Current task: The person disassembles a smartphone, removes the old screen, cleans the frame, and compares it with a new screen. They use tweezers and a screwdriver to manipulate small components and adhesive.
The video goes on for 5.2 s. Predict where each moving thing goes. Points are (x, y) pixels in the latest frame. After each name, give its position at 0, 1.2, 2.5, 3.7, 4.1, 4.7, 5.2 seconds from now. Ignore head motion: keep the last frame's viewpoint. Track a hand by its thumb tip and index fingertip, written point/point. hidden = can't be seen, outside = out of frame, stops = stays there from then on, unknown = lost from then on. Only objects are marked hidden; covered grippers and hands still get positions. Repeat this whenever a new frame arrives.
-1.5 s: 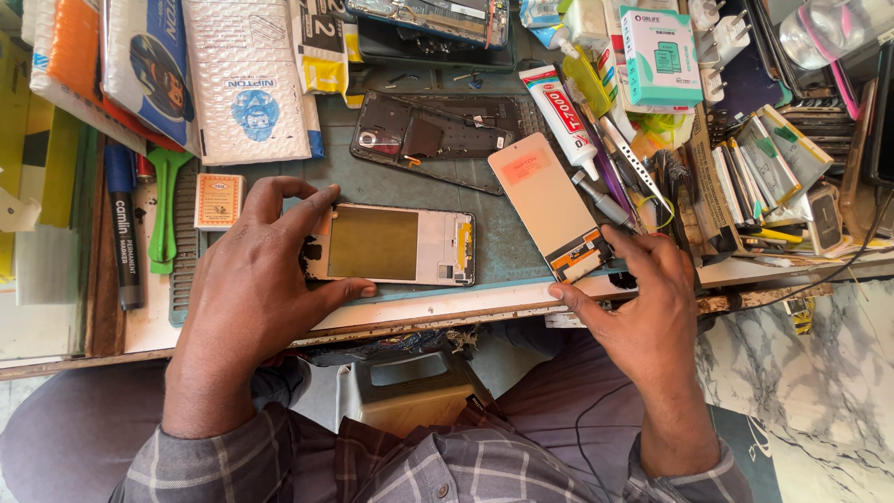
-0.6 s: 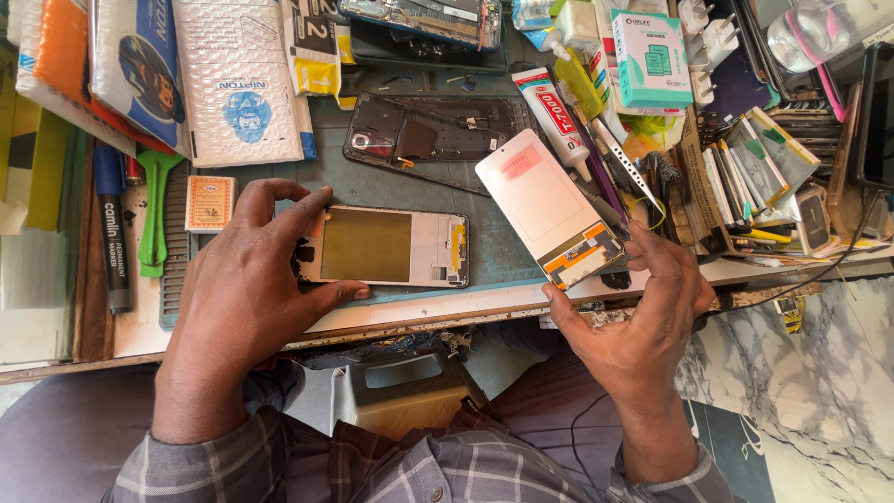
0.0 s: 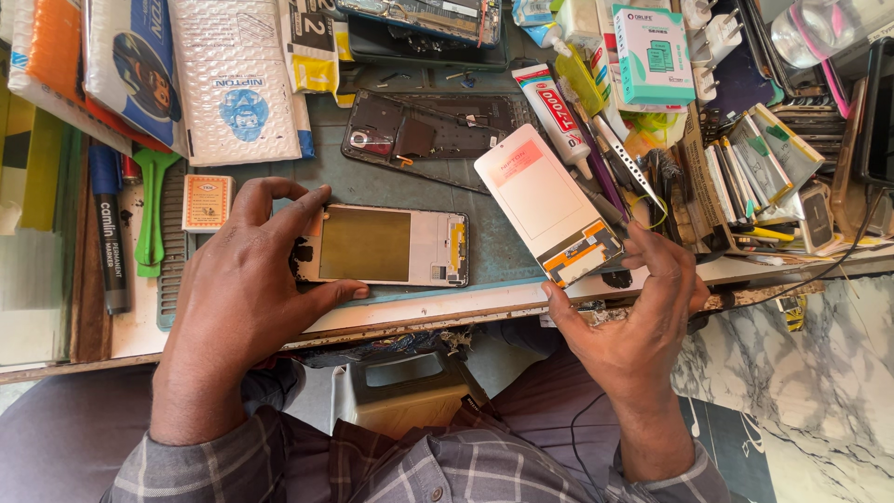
thin metal scalpel tool: hidden hidden hidden (673, 210) (577, 299) (540, 335) (540, 333)
left hand: (360, 292)/(321, 191) (358, 294)/(324, 192) (360, 292)/(330, 193) (378, 297)/(332, 207) (400, 306)/(337, 210) (435, 286)/(390, 198) (431, 286)/(389, 199)
right hand: (548, 287)/(634, 228) (549, 285)/(606, 226) (643, 212)/(647, 197) (662, 210)/(666, 188) (548, 279)/(558, 261) (495, 298)/(498, 275) (495, 297)/(499, 274)

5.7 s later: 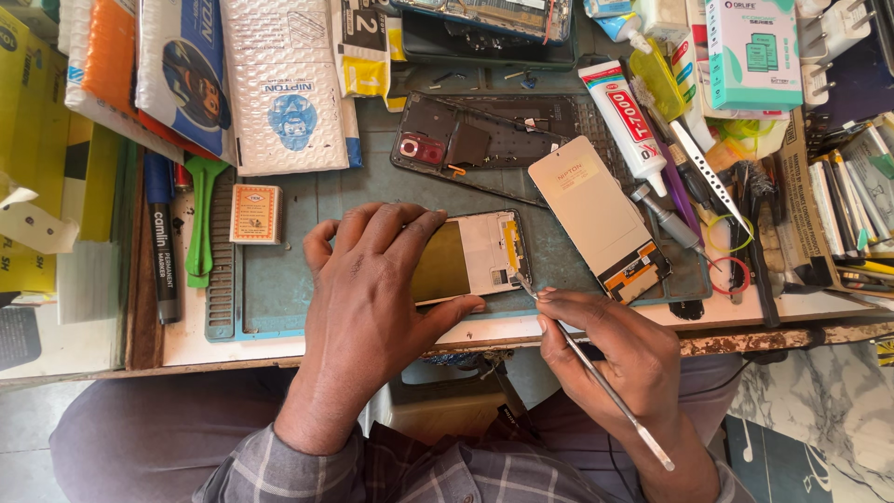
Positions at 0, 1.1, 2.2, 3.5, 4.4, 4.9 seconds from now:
phone frame with dark centre panel: (444, 258) (444, 257) (445, 260) (463, 261) (447, 259) (447, 259)
thin metal scalpel tool: (594, 370) (585, 363) (585, 347) (789, 278) hidden hidden
perforated silver tweezers: (710, 175) (710, 175) (710, 175) (710, 175) (723, 181) (840, 182)
left hand: (476, 306)/(437, 215) (475, 304)/(437, 214) (476, 309)/(440, 218) (462, 294)/(437, 210) (420, 320)/(358, 204) (418, 330)/(347, 197)
right hand: (544, 321)/(550, 300) (542, 308)/(549, 291) (548, 291)/(547, 256) (757, 283)/(771, 306) (742, 214)/(749, 188) (790, 229)/(824, 204)

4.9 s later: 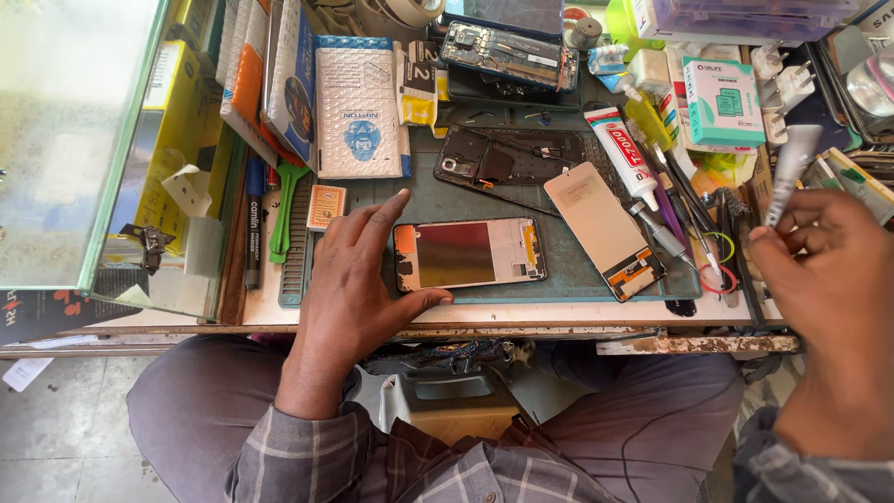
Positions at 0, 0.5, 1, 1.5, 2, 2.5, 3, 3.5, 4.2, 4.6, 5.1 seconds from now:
perforated silver tweezers: (784, 189) (591, 290) (473, 266) (471, 268) (467, 269) (472, 267) (467, 266) (464, 265) (462, 266) (454, 268) (448, 268)
left hand: (446, 300)/(398, 189) (429, 304)/(382, 209) (410, 298)/(379, 219) (409, 300)/(387, 229) stops
right hand: (750, 228)/(775, 208) (551, 278)/(557, 256) (437, 265)/(429, 238) (421, 259)/(424, 245) (415, 256)/(418, 241) (421, 254)/(425, 242) (416, 256)/(420, 241) (416, 253)/(419, 238) (413, 253)/(418, 241) stops

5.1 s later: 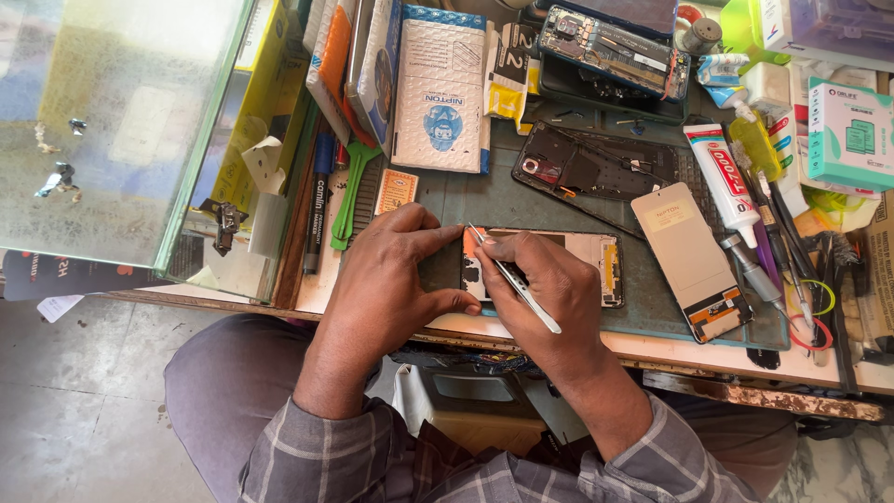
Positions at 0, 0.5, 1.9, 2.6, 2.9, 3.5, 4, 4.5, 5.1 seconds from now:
perforated silver tweezers: (515, 281) (524, 282) (534, 279) (534, 272) (527, 275) (529, 278) (507, 297) (516, 298) (519, 297)
right hand: (480, 257)/(491, 249) (488, 255)/(502, 249) (489, 256)/(499, 247) (486, 253)/(492, 246) (484, 258)/(491, 247) (483, 258)/(490, 247) (476, 274)/(478, 259) (476, 275)/(483, 262) (476, 278)/(486, 268)

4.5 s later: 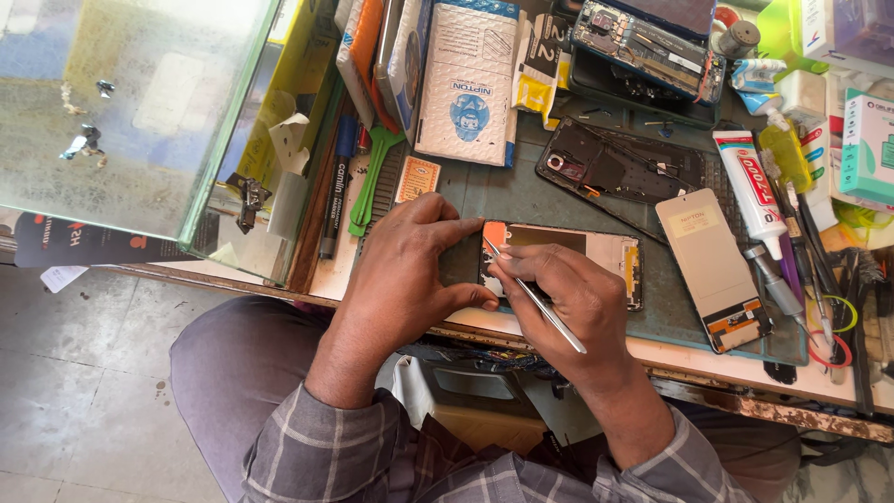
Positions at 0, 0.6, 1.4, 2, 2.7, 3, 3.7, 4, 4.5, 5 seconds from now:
perforated silver tweezers: (536, 298) (539, 297) (541, 289) (532, 299) (526, 299) (541, 295) (534, 294) (537, 296) (553, 299) (571, 307)
left hand: (496, 311)/(476, 222) (493, 312)/(476, 221) (493, 311)/(476, 222) (490, 311)/(473, 222) (493, 310)/(475, 222) (493, 309)/(478, 219) (493, 308)/(473, 220) (491, 309)/(472, 221) (494, 303)/(474, 214) (479, 269)/(480, 261)
right hand: (496, 273)/(505, 260) (495, 276)/(507, 265) (499, 266)/(506, 254) (497, 269)/(503, 256) (490, 269)/(497, 255) (498, 266)/(511, 256) (494, 268)/(505, 255) (496, 268)/(506, 255) (507, 268)/(522, 260) (521, 288)/(526, 276)

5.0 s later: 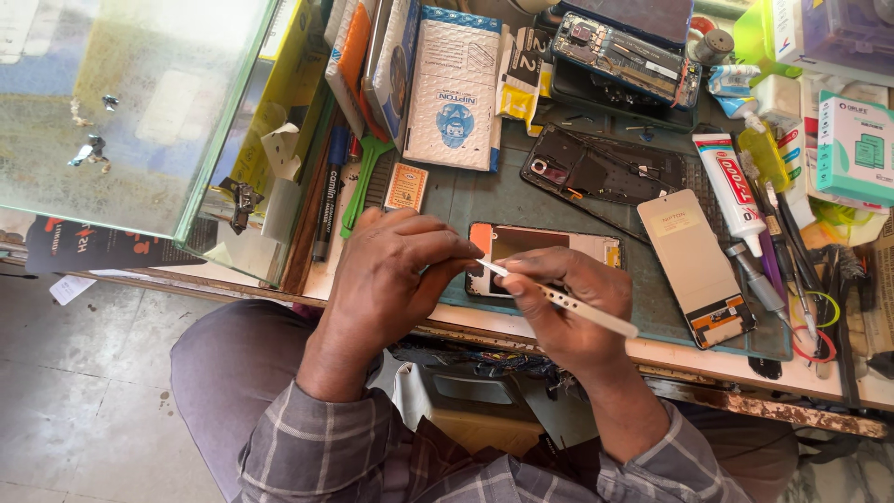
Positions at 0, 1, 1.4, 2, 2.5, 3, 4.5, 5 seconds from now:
perforated silver tweezers: (557, 298) (547, 257) (544, 253) (542, 259) (529, 260) (540, 260) stops
left hand: (469, 264)/(469, 256) (471, 275)/(454, 233) (472, 286)/(458, 244) stops
right hand: (509, 280)/(514, 270) (497, 246)/(501, 230) (496, 242)/(498, 232) (492, 244)/(495, 232) (484, 244)/(488, 227) (490, 247)/(495, 234) stops

